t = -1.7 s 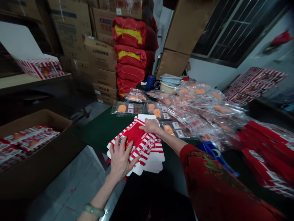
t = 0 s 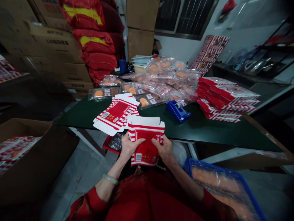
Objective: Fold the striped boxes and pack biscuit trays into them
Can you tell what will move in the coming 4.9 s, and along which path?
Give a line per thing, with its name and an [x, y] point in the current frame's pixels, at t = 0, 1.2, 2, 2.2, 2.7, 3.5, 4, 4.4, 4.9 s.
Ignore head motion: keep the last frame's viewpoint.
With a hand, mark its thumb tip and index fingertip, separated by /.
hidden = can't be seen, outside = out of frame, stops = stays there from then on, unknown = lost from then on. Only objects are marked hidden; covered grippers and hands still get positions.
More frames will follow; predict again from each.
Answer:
left hand: [144, 140]/[137, 135] [138, 130]/[137, 129] [144, 131]/[146, 128] [144, 131]/[144, 130] [146, 134]/[148, 127] [143, 133]/[143, 133] [141, 132]/[143, 136] [136, 141]/[140, 137] [138, 139]/[141, 135]
right hand: [153, 140]/[153, 137] [166, 133]/[166, 125] [156, 130]/[160, 134] [157, 129]/[157, 135] [150, 132]/[150, 135] [156, 137]/[153, 138] [153, 135]/[151, 143] [154, 141]/[148, 134] [160, 146]/[156, 139]

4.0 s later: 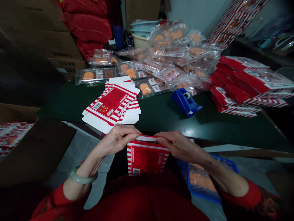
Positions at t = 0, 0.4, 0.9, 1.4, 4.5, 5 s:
red and white striped box: [147, 157] [144, 156] [145, 155] [153, 150] hidden hidden
clear wrapped biscuit tray: hidden hidden hidden hidden [159, 68] [172, 54]
left hand: [139, 135]/[142, 139] [134, 144]/[138, 138] [136, 140]/[140, 136] [144, 137]/[147, 136] unknown
right hand: [156, 139]/[152, 147] [156, 146]/[149, 134] [162, 148]/[158, 140] [201, 105]/[200, 104] [145, 70]/[144, 66] [185, 55]/[183, 59]

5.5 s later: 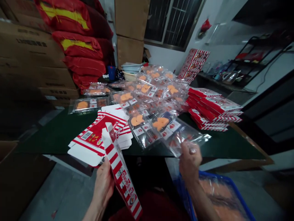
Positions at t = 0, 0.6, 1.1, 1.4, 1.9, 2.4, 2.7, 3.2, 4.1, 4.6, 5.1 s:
red and white striped box: [122, 175] [129, 163] [139, 160] [144, 168] [151, 183] [150, 184] [150, 184] [146, 183] [144, 181] [139, 180] [143, 179]
clear wrapped biscuit tray: [177, 133] [152, 143] [168, 128] [197, 117] [189, 156] [189, 157] [186, 156] [178, 155] [150, 155] hidden hidden
left hand: [119, 159]/[117, 158] [120, 148]/[125, 151] [124, 157]/[123, 158] [128, 160]/[128, 163] [139, 168]/[139, 173] [138, 168]/[138, 177] [149, 157]/[149, 170] [144, 158]/[142, 167] [145, 165]/[142, 158] [140, 164]/[135, 152] [141, 167]/[135, 156]
right hand: [182, 143]/[181, 142] [156, 135]/[160, 126] [173, 121]/[175, 118] [206, 117]/[210, 111] [202, 150]/[199, 145] [201, 155]/[196, 148] [198, 154]/[192, 146] [189, 152]/[185, 143] [151, 150]/[148, 150] [138, 169]/[139, 168] [140, 173]/[134, 166]

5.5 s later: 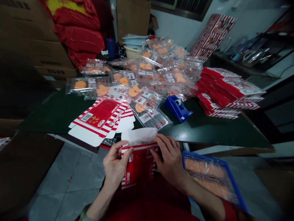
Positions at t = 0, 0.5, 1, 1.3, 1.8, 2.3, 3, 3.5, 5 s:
red and white striped box: [139, 161] [138, 165] [138, 167] [138, 165] [138, 162] [143, 164] [142, 164] [145, 163] [149, 157]
left hand: [131, 148]/[126, 143] [130, 156]/[126, 150] [130, 155]/[126, 150] [130, 153]/[125, 148] [120, 148]/[119, 147] [130, 150]/[131, 149] [138, 152]/[139, 149] [143, 154]/[142, 152] [148, 160]/[149, 159]
right hand: [153, 148]/[152, 138] [142, 154]/[147, 147] [143, 157]/[141, 146] [146, 162]/[135, 148] [156, 139]/[156, 143] [159, 146]/[157, 148] [155, 149]/[150, 146] [156, 156]/[148, 146] [160, 163]/[156, 149]

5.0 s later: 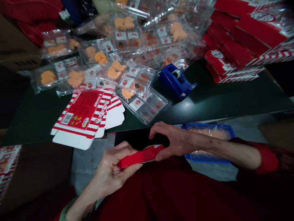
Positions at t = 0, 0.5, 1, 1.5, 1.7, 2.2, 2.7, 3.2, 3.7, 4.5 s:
red and white striped box: [142, 157] [143, 159] [142, 154] [142, 154] [142, 154] [147, 150] [140, 153] [138, 150] [137, 155] [139, 155]
left hand: [141, 162]/[142, 160] [142, 164]/[142, 164] [135, 154]/[143, 148] [129, 157]/[140, 147] [133, 163]/[141, 145] [141, 161]/[144, 144] [135, 156]/[137, 152] [126, 150]/[131, 149] [128, 155]/[126, 156] [130, 156]/[126, 152]
right hand: [155, 163]/[151, 145] [154, 164]/[159, 158] [152, 149]/[153, 149] [150, 147]/[150, 149] [151, 146]/[150, 149] [155, 149]/[144, 135] [153, 145]/[143, 143] [155, 139]/[153, 137] [188, 84]/[191, 83] [187, 89]/[188, 94]

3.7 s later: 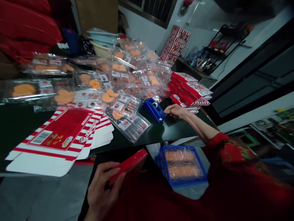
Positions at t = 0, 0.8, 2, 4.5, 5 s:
red and white striped box: [129, 169] [130, 171] [144, 172] [193, 56] [186, 64]
left hand: [120, 171]/[119, 171] [120, 174]/[117, 168] [141, 189]/[145, 189] unknown
right hand: [164, 112]/[166, 112] [164, 116]/[165, 119] [149, 167]/[147, 182] [181, 58]/[182, 60] [182, 66]/[185, 64]

